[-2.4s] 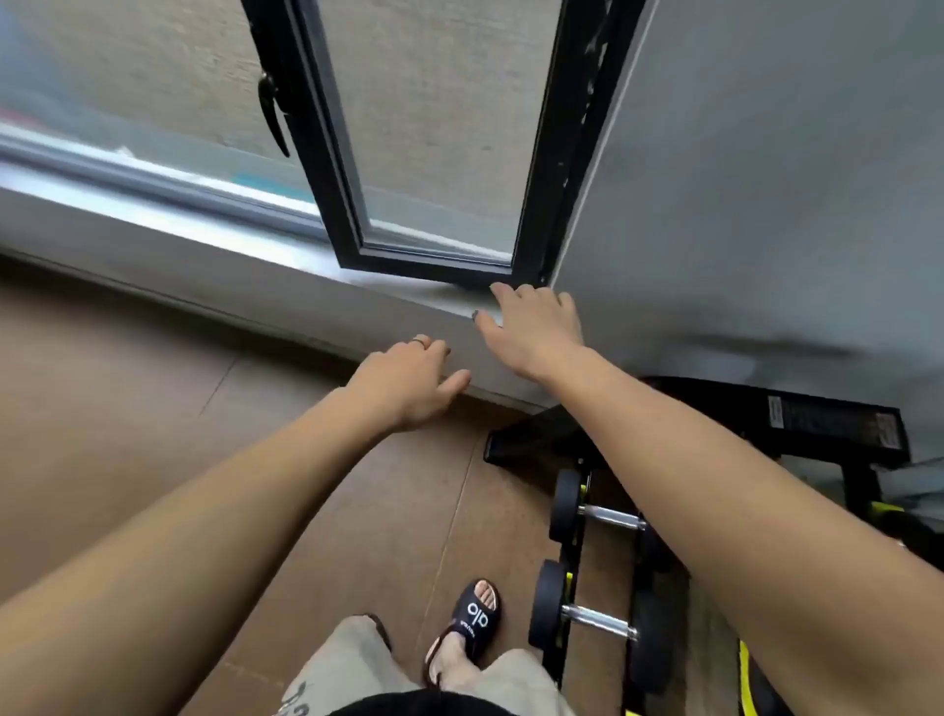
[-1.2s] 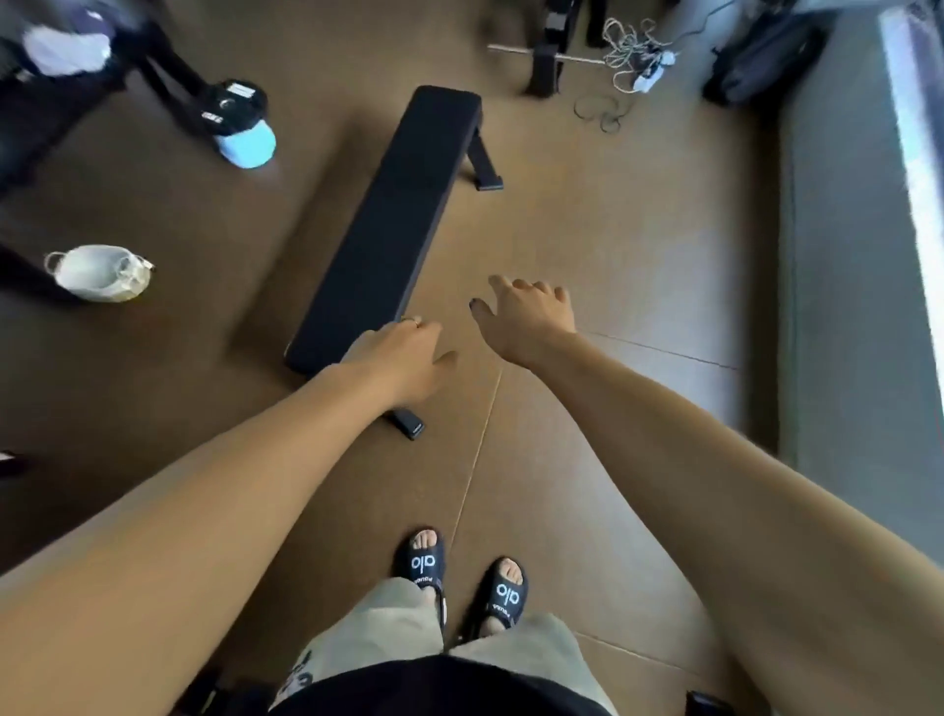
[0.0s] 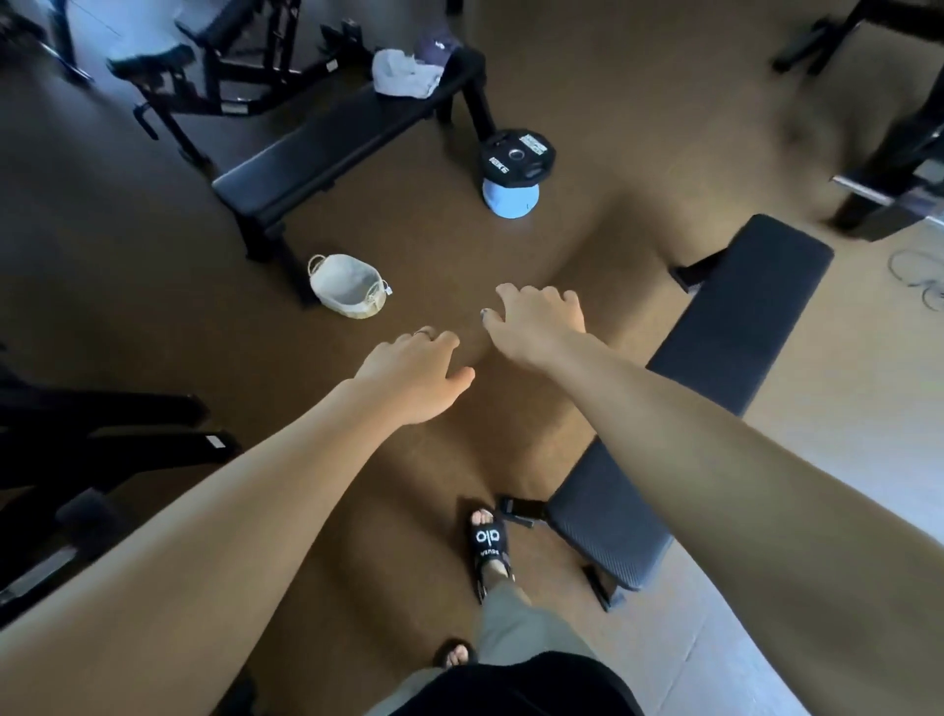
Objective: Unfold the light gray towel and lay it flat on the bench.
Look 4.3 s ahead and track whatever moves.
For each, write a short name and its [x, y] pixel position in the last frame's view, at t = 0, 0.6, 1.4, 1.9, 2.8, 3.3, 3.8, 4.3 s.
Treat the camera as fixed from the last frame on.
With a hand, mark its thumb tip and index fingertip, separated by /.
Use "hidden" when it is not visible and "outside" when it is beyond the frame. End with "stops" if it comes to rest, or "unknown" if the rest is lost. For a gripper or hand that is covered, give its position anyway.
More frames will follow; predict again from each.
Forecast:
light gray towel: [404, 74] [404, 74] [404, 74] [404, 74] [404, 75] [409, 85] [397, 97] [386, 87]
left hand: [470, 364]/[453, 338] [406, 115]/[398, 109] outside outside [373, 21]/[365, 33] [388, 66]/[382, 75] [374, 81]/[373, 85] [366, 55]/[370, 66]
right hand: [490, 304]/[504, 294] [414, 85]/[430, 91] outside outside [388, 37]/[378, 42] [374, 82]/[375, 72] [368, 77]/[371, 75] [364, 50]/[369, 55]

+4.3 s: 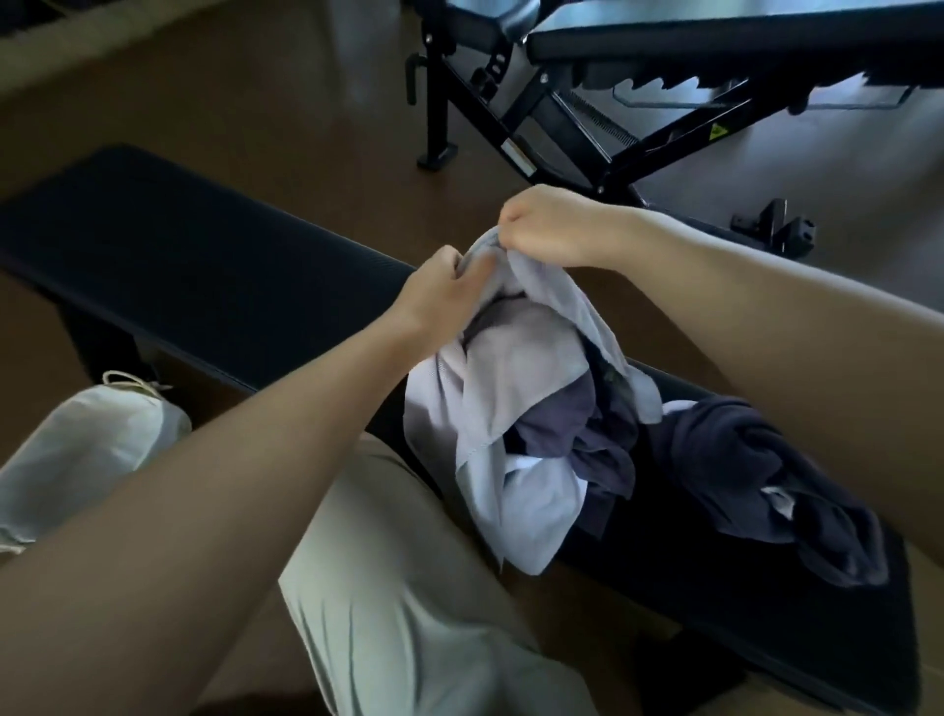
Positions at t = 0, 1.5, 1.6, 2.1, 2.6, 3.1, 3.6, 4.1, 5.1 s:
light gray towel: [509, 354] [407, 328] [351, 281] [249, 276] [270, 262] [328, 264] [227, 193] [239, 249] [238, 278]
left hand: [494, 251]/[471, 281] [230, 24]/[294, 85] [192, 2]/[257, 88] outside outside/[23, 147] [169, 178]/[167, 179] outside [10, 216]/outside [322, 348]/[306, 318]
right hand: [519, 239]/[521, 262] [379, 328]/[415, 304] [359, 341]/[386, 313] [294, 172]/[316, 194] [377, 254]/[379, 257] [267, 165]/[283, 177] [314, 84]/[311, 78] [247, 302]/[251, 313] [376, 283]/[403, 247]

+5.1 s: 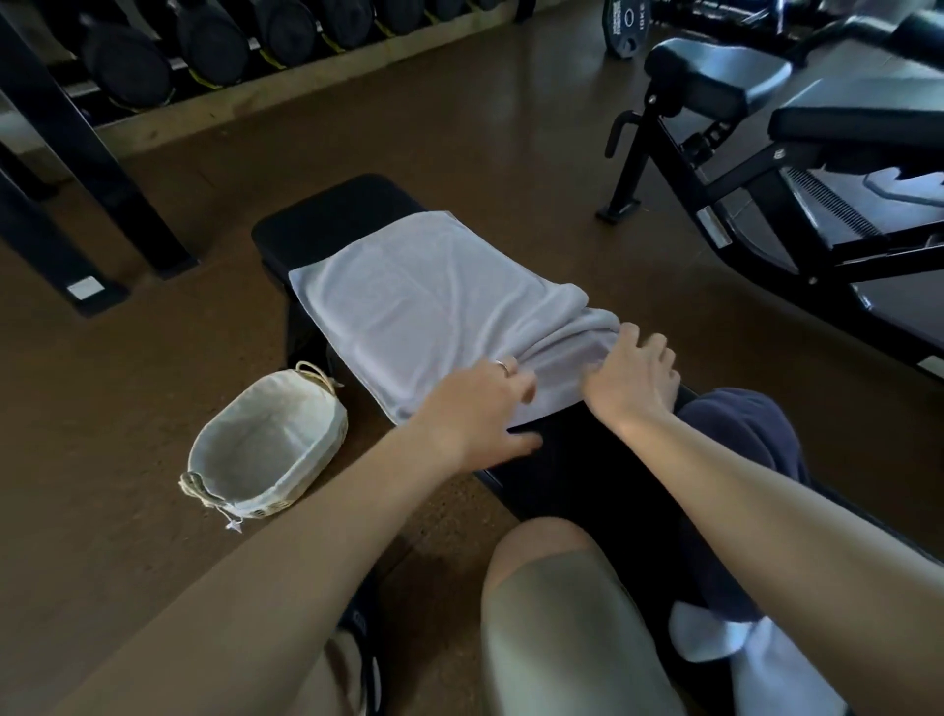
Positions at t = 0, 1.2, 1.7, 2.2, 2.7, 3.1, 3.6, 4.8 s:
light gray towel: [450, 317] [465, 319] [463, 327] [462, 339] [463, 342] [465, 344] [484, 368] [486, 376]
left hand: [542, 427]/[528, 388] [489, 393]/[507, 411] [634, 448]/[588, 428] [615, 387]/[604, 386] [634, 406]/[611, 409] [609, 406]/[582, 403] [623, 531]/[617, 528] [361, 263]/[343, 243]
right hand: [593, 360]/[628, 328] [623, 387]/[634, 394] [616, 365]/[613, 369] [640, 349]/[628, 367] [681, 346]/[652, 361] [652, 401]/[641, 403] [683, 448]/[692, 432] [400, 244]/[397, 223]

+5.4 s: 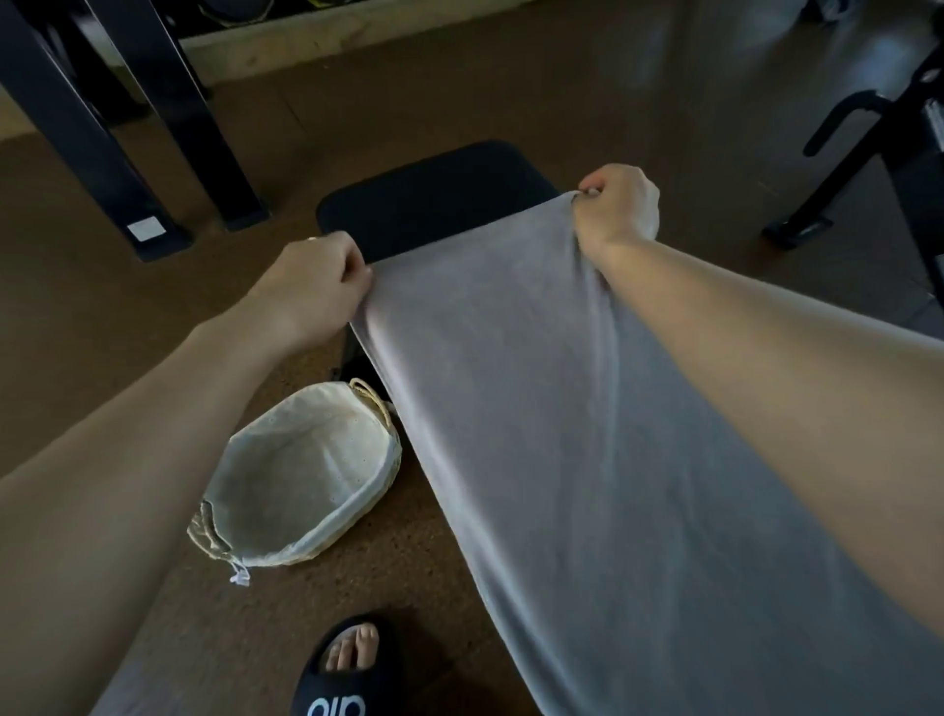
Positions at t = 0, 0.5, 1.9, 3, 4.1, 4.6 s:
light gray towel: [605, 458] [560, 393] [598, 447] [590, 422] stops
left hand: [372, 263]/[363, 274] [319, 193]/[315, 205] outside outside/[650, 597] outside/[664, 576] [670, 674]/[656, 554]
right hand: [600, 190]/[581, 195] [554, 146]/[542, 149] outside [919, 714]/outside outside outside/[773, 655]

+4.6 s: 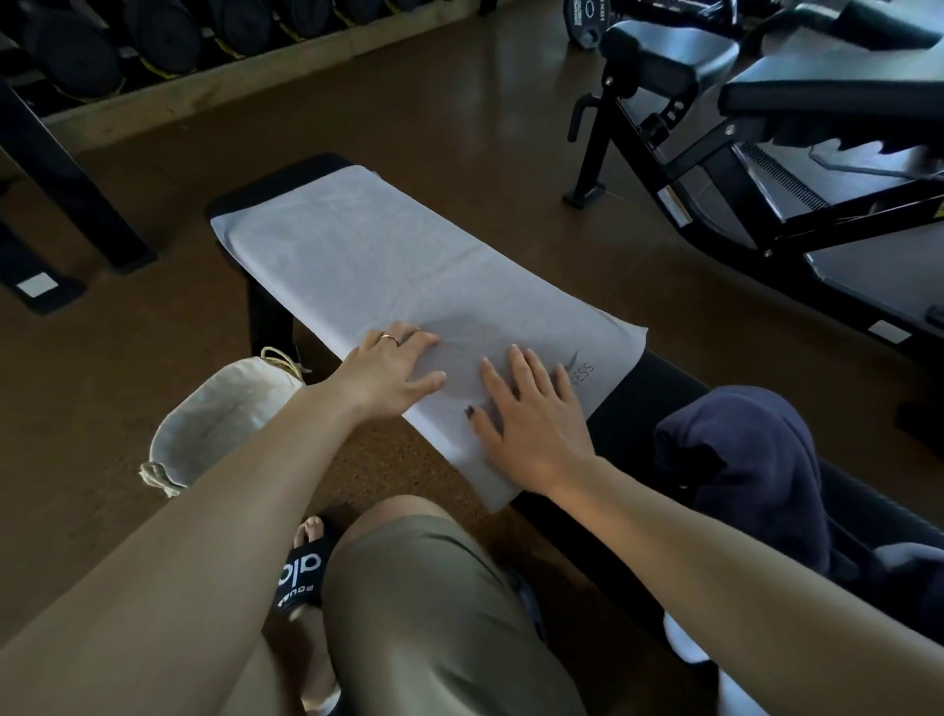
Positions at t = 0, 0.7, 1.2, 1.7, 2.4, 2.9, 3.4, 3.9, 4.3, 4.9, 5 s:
left hand: [444, 373]/[438, 333] [457, 390]/[426, 314] [414, 327]/[386, 283] [291, 231]/[256, 214] [250, 210]/[222, 162] [301, 211]/[281, 192] [253, 266]/[227, 283] [499, 379]/[469, 321] [544, 498]/[512, 397] [505, 495]/[492, 426] [496, 481]/[491, 424]
right hand: [474, 403]/[490, 352] [548, 302]/[583, 282] [439, 280]/[449, 250] [335, 219]/[338, 197] [326, 180]/[332, 157] [338, 166]/[360, 181] [370, 223]/[375, 199] [538, 332]/[549, 304] [610, 339]/[639, 329] [620, 336]/[650, 300] [619, 334]/[647, 293]

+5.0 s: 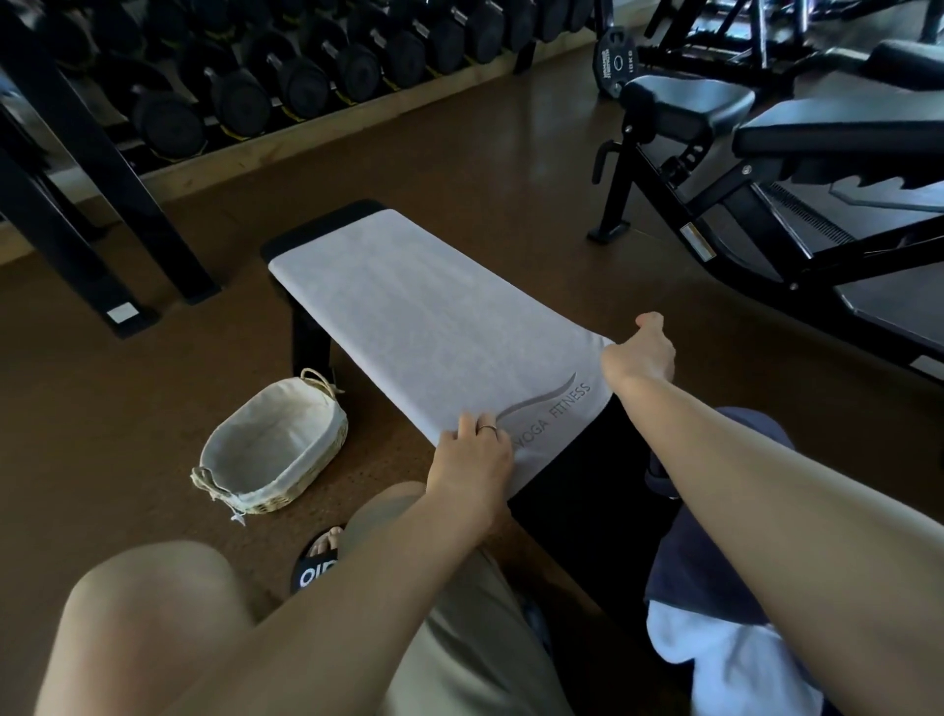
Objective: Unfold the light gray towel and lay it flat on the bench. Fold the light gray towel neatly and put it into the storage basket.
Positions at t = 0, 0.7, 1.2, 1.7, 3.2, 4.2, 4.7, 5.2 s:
light gray towel: [450, 332] [425, 308] [415, 310] [412, 313] [455, 359] [471, 389] stops
left hand: [496, 488]/[494, 435] [418, 357]/[418, 369] [289, 250]/[306, 257] [261, 235]/[273, 253] [387, 396]/[393, 408] [317, 320]/[326, 321] [325, 312]/[329, 318] [317, 308]/[320, 313]
right hand: [616, 357]/[644, 319] [578, 263]/[572, 255] [466, 196]/[451, 191] [413, 181]/[417, 190] [543, 299]/[553, 299] [472, 240]/[471, 242] [466, 239]/[460, 242] [455, 243]/[449, 244]

